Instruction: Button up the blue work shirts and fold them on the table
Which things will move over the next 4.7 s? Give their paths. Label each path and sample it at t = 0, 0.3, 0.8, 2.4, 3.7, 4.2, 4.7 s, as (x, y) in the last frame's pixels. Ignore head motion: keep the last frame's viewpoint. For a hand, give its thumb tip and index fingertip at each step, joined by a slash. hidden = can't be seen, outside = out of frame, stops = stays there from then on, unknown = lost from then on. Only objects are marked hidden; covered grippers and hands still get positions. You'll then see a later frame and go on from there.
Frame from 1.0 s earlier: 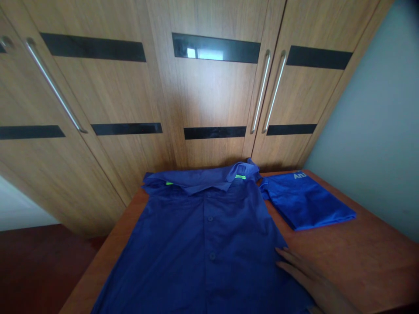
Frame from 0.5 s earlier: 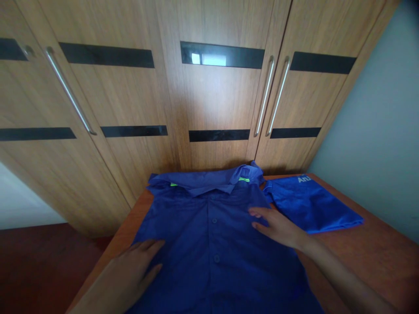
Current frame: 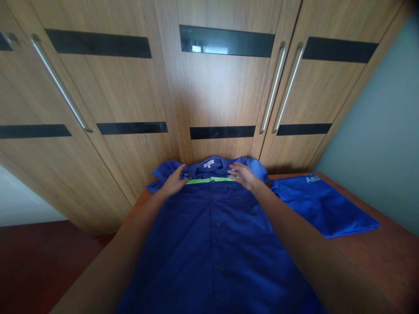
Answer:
blue work shirt: (213, 231) (213, 234) (212, 240) (210, 226) (209, 221) (209, 218) (210, 233)
left hand: (195, 184)/(193, 177) (183, 207)/(185, 198) (160, 229)/(160, 212) (131, 228)/(138, 230) (143, 232)/(146, 238) (132, 228)/(131, 229) (124, 248)/(120, 253)
right hand: (228, 178)/(228, 173) (233, 203)/(231, 194) (253, 215)/(254, 202) (297, 218)/(288, 218) (281, 218)/(281, 215) (296, 210)/(290, 205) (289, 222)/(289, 220)

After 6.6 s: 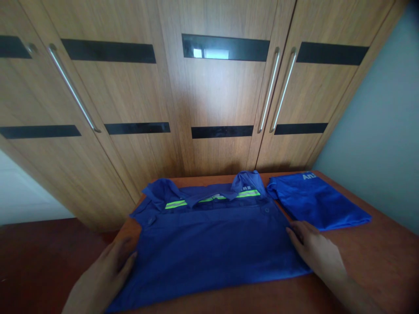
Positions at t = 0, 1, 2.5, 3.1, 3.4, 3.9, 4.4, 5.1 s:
blue work shirt: (209, 240) (212, 234) (210, 233) (210, 234) (214, 234) (212, 237) (216, 233) (210, 238)
left hand: (135, 250)/(136, 242) (173, 189)/(172, 178) (148, 192)/(140, 195) (148, 173)/(145, 176) (189, 220)/(188, 219) (164, 241)/(170, 221) (186, 225)/(187, 211) unknown
right hand: (290, 230)/(289, 228) (236, 191)/(234, 185) (237, 191)/(235, 185) (238, 192)/(235, 185) (220, 192)/(217, 184) (184, 220)/(178, 211) (257, 185)/(253, 181) (250, 187)/(252, 180)

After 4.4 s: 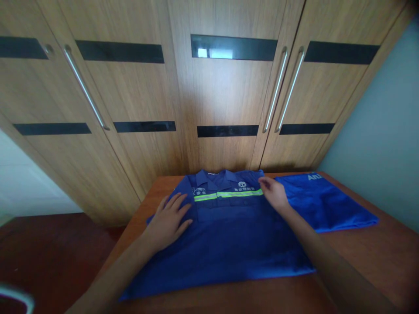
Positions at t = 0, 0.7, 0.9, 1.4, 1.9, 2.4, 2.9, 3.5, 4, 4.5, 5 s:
blue work shirt: (219, 230) (213, 236) (211, 236) (210, 238) (216, 230) (214, 230) (215, 231) (217, 231) stops
right hand: (262, 184)/(257, 180) (254, 187)/(256, 179) (251, 188)/(253, 183) (261, 184)/(257, 181) (262, 181)/(259, 182) (268, 215)/(254, 206) (274, 213)/(265, 205) (263, 216)/(258, 210) (242, 201)/(239, 191) (252, 186)/(249, 182) (241, 180)/(241, 180)

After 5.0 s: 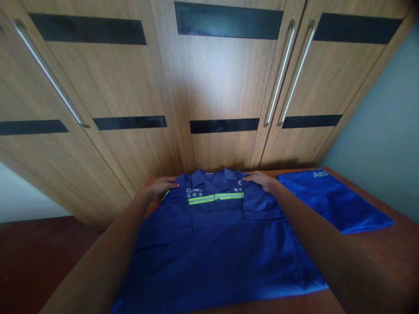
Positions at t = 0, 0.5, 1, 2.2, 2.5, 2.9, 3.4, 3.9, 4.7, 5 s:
blue work shirt: (216, 237) (216, 233) (217, 258) (216, 258) (216, 258) (216, 258) (210, 259) (216, 261) (199, 257) (197, 254)
left hand: (183, 186)/(183, 186) (169, 192)/(174, 190) (155, 260)/(174, 251) (215, 250)/(216, 222) (214, 251)/(214, 223) (237, 256)/(233, 224) (238, 260)/(235, 228) (245, 252)/(241, 226) (180, 236)/(184, 222) (176, 241)/(179, 225)
right hand: (241, 180)/(241, 180) (263, 185)/(258, 180) (286, 247)/(263, 236) (235, 244)/(233, 219) (258, 242)/(255, 222) (289, 233)/(298, 212) (274, 223)/(269, 220) (279, 206)/(276, 199) (179, 251)/(174, 234) (208, 257)/(207, 230)

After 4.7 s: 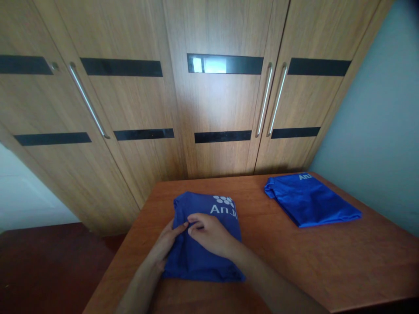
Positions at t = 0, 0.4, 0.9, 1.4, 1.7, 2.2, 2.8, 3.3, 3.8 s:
blue work shirt: (204, 239) (202, 241) (206, 242) (206, 242) (210, 243) (218, 248) (239, 241) (305, 184) (309, 196)
left hand: (189, 222)/(191, 214) (186, 228)/(187, 218) (203, 230)/(205, 211) (197, 224)/(188, 206) (184, 216)/(174, 211) (194, 229)/(199, 230) (219, 228)/(214, 217) (287, 180)/(285, 176) (278, 191)/(276, 190)
right hand: (190, 230)/(185, 219) (211, 239)/(210, 220) (213, 244)/(212, 224) (222, 247)/(217, 229) (241, 237)/(245, 217) unknown

